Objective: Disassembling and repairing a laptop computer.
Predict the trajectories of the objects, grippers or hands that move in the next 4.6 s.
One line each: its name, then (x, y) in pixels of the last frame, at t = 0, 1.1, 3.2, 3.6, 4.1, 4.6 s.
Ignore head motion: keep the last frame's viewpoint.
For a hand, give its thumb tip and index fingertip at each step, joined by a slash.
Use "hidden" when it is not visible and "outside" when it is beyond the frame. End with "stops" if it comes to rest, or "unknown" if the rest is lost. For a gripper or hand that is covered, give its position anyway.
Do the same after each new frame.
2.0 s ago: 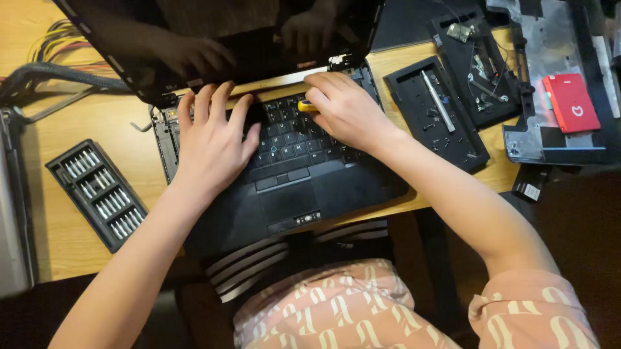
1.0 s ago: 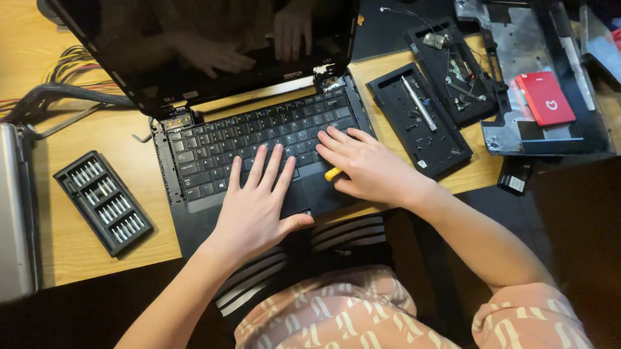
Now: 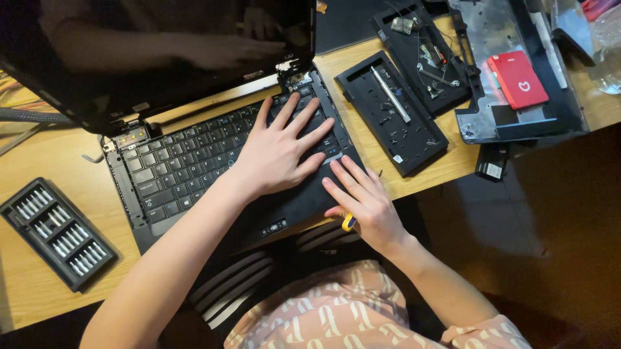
yellow-handled screwdriver: (349, 222) (349, 222) hidden (311, 136) (315, 134) (313, 140)
left hand: (321, 157)/(328, 119) (325, 223)/(310, 146) (215, 191)/(175, 161) (190, 191)/(175, 156) (193, 193)/(180, 157) (194, 196)/(181, 158)
right hand: (328, 212)/(326, 180) (330, 211)/(326, 182) (364, 336)/(365, 341) (326, 136)/(295, 99) stops

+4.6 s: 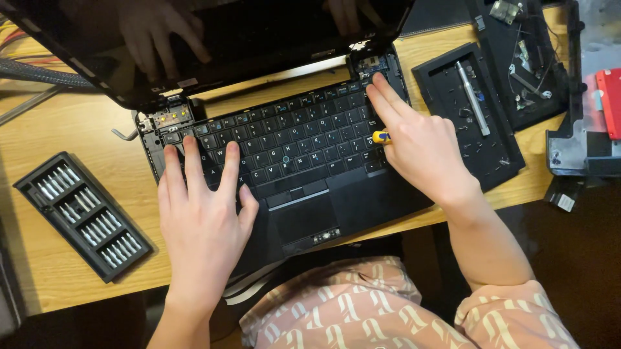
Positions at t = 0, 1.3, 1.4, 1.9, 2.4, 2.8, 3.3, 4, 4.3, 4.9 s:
yellow-handled screwdriver: (381, 138) (216, 166) (218, 171) (351, 168) (374, 129) (372, 126) (374, 122) (367, 118) stops
left hand: (241, 188)/(231, 143) (241, 185)/(195, 149) (241, 186)/(196, 148) (237, 188)/(200, 151) (238, 188)/(201, 149) (240, 189)/(205, 150) (241, 192)/(206, 153) (240, 195)/(205, 158) (240, 194)/(213, 156) (235, 184)/(222, 143)
right hand: (398, 137)/(373, 88) (246, 157)/(185, 126) (251, 161)/(188, 127) (368, 164)/(345, 109) (389, 140)/(369, 83) (386, 143)/(366, 87) (387, 133)/(371, 87) (384, 140)/(363, 83) (383, 136)/(364, 80) (373, 127)/(369, 81)

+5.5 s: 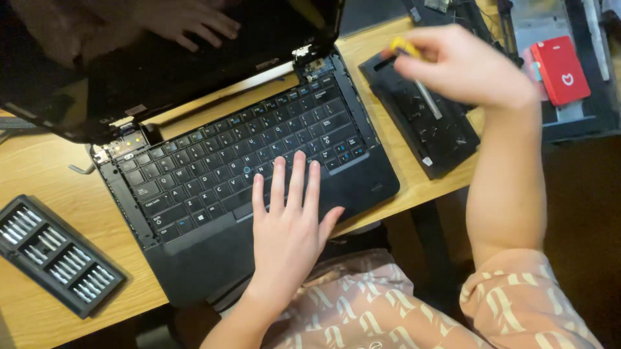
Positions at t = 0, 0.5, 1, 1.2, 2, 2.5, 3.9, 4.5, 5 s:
yellow-handled screwdriver: (404, 47) (390, 13) (398, 14) stops
silver precision screwdriver: (426, 96) (426, 96) (417, 83) (421, 85) (363, 183) (356, 184) (446, 199) (445, 212) (451, 212)
left hand: (339, 210)/(313, 164) (337, 205)/(313, 163) (339, 204)/(317, 162) (336, 204)/(314, 162) (322, 190)/(328, 175) (328, 190)/(332, 178) (412, 200)/(415, 191) (411, 207)/(412, 206) (424, 201)/(421, 199)
right hand: (394, 69)/(387, 56) (397, 22)/(402, 11) (419, 94)/(432, 90) (424, 96)/(438, 92) (373, 186)/(362, 176) (371, 190)/(361, 181) (441, 204)/(446, 193) (446, 212)/(446, 205) (458, 211)/(454, 204)

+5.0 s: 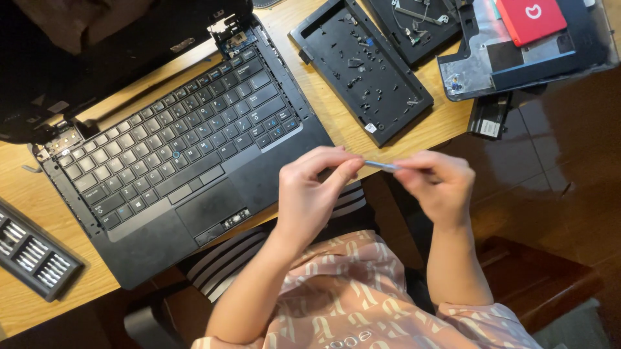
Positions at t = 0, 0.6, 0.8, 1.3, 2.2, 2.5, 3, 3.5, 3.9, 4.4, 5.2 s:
silver precision screwdriver: (393, 169) (446, 141) (441, 141) (414, 142) (338, 178) (326, 180) (323, 182) (324, 179) (346, 94) outside outside
tiny screw: hidden hidden hidden hidden (288, 166) (273, 176) (271, 182) (273, 176) (267, 116) (259, 29) (231, 41)
left hand: (356, 158)/(355, 156) (369, 88)/(368, 84) (364, 84)/(360, 85) (315, 111)/(329, 113) (278, 167)/(286, 164) (266, 179)/(264, 174) (270, 188)/(266, 180) (270, 197)/(261, 172) (237, 140)/(231, 121) (265, 103)/(253, 74) (262, 102)/(252, 73)
right hand: (404, 168)/(406, 162) (461, 135)/(445, 145) (457, 133)/(442, 142) (421, 146)/(418, 138) (343, 178)/(341, 168) (322, 181)/(322, 170) (317, 186)/(316, 175) (323, 181)/(322, 168) (359, 121)/(354, 109) outside outside

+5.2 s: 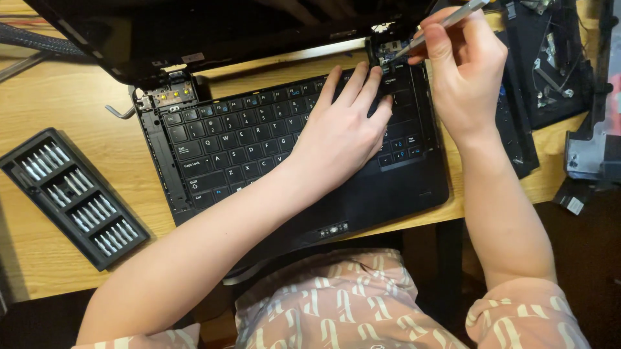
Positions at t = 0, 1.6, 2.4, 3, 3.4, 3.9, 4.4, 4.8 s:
silver precision screwdriver: (437, 29) hidden (419, 30) stops

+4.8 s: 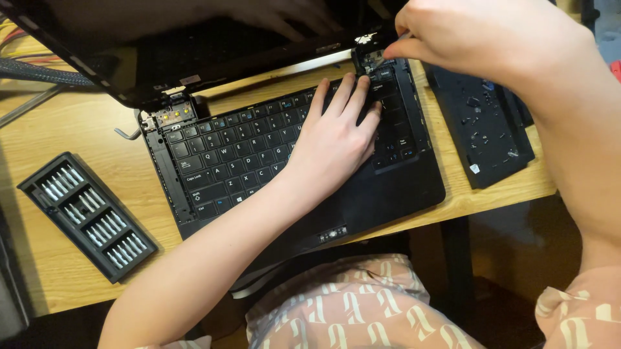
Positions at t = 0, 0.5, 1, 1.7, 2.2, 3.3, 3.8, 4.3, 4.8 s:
silver precision screwdriver: (400, 41) (398, 41) (461, 123) (532, 217) (549, 222) (527, 209) (528, 210) (422, 215) (403, 228)
tiny screw: hidden hidden hidden hidden hidden hidden (459, 187) (354, 214) hidden
left hand: (369, 137)/(373, 104) (370, 137)/(374, 104) (377, 141)/(376, 103) (441, 69)/(439, 68) (438, 58)/(439, 55) (495, 137)/(493, 130) (449, 196)/(451, 176) (344, 218)/(351, 212) (312, 222)/(326, 214)
right hand: (388, 61)/(414, 36) (386, 59)/(401, 32) unknown

